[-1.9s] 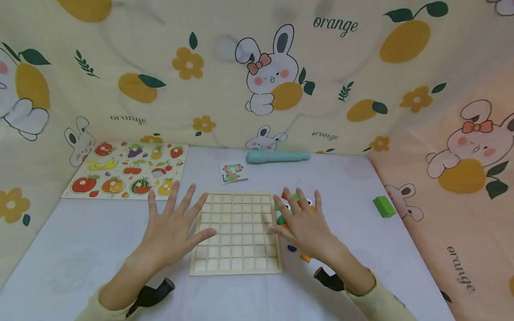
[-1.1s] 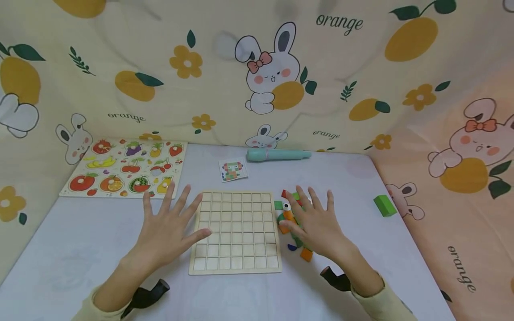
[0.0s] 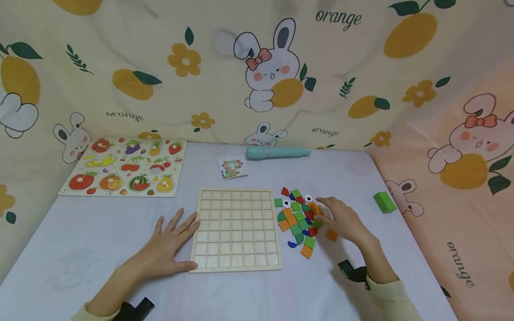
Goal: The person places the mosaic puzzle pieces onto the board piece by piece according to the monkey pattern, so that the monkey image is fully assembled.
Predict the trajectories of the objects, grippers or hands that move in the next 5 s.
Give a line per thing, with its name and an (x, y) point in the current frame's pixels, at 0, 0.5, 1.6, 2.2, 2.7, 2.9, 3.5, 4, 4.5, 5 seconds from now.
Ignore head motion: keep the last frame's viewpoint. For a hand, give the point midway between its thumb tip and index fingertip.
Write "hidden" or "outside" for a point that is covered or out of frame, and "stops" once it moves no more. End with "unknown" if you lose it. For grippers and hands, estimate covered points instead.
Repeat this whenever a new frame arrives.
blue semicircle tile: (308, 221) (308, 221) (308, 217) (300, 207) (291, 198) (285, 201) (266, 208) (266, 211) stops
right hand: (320, 209) (311, 219) (312, 218) (303, 207) (295, 199) (288, 199) (270, 210) (270, 213) (274, 214) (291, 205)

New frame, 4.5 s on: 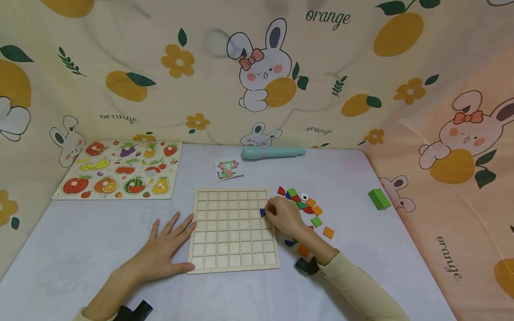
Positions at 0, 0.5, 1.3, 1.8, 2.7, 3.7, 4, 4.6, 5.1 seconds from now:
orange square tile: (311, 202) (310, 203) (310, 204) (306, 201) (253, 214) stops
right hand: (270, 213) (286, 204) (311, 204) (307, 200) (256, 213) (257, 213) (263, 206) (284, 191) (282, 191)

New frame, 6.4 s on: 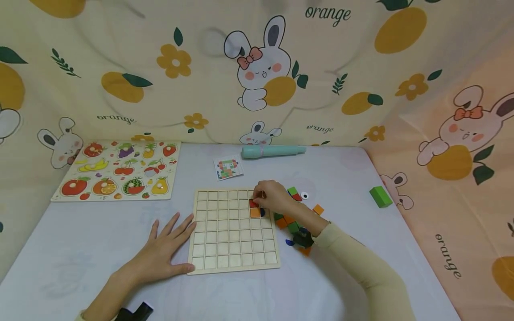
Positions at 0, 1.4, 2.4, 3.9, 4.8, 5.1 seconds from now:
red quarter-circle tile: hidden (308, 210) (258, 221) (254, 224) stops
right hand: (259, 200) (308, 210) (260, 222) (258, 221) (255, 225) (260, 222)

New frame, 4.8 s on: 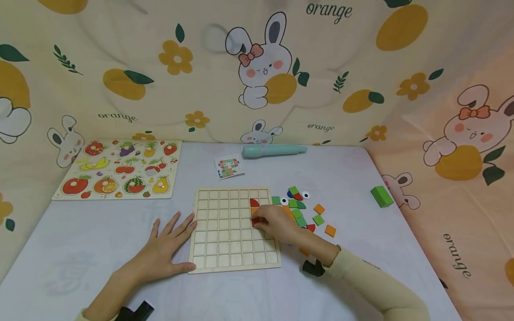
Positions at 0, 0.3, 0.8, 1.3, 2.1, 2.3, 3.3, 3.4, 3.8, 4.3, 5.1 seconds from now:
teal square tile: (294, 227) (294, 227) (294, 227) (294, 227) (294, 229) (294, 228) (246, 223) stops
right hand: (257, 223) (261, 220) (303, 228) (314, 237) (298, 230) (299, 230) (248, 221) (248, 221) (272, 204) (286, 201) (276, 207)

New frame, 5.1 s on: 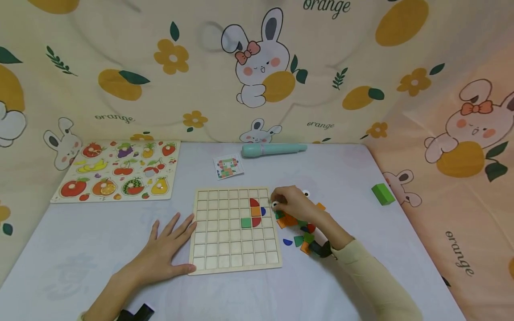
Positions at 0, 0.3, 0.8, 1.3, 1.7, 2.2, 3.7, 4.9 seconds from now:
round white eye tile: (275, 204) (252, 213) (245, 212) stops
light green square tile: (293, 189) (293, 189) (293, 189) (293, 189) (293, 189) (294, 190) (244, 203) (244, 203)
light green square tile: (293, 203) (293, 203) (293, 203) (293, 203) (293, 203) (293, 203) (292, 203) (272, 189)
right hand: (276, 206) (253, 213) (246, 211) (261, 201) (293, 188) (298, 190) (289, 199) (273, 190)

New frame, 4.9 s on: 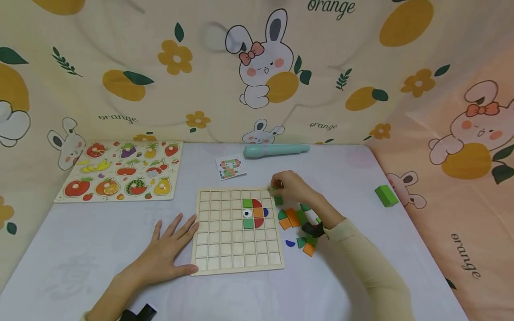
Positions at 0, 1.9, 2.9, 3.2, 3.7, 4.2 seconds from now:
light green square tile: (275, 190) (236, 204) (236, 204) (236, 204) hidden hidden
light green square tile: (300, 214) hidden (293, 208) (246, 195) (225, 204) (226, 204)
right hand: (275, 191) (248, 197) (297, 207) (252, 195) (227, 203) (229, 204)

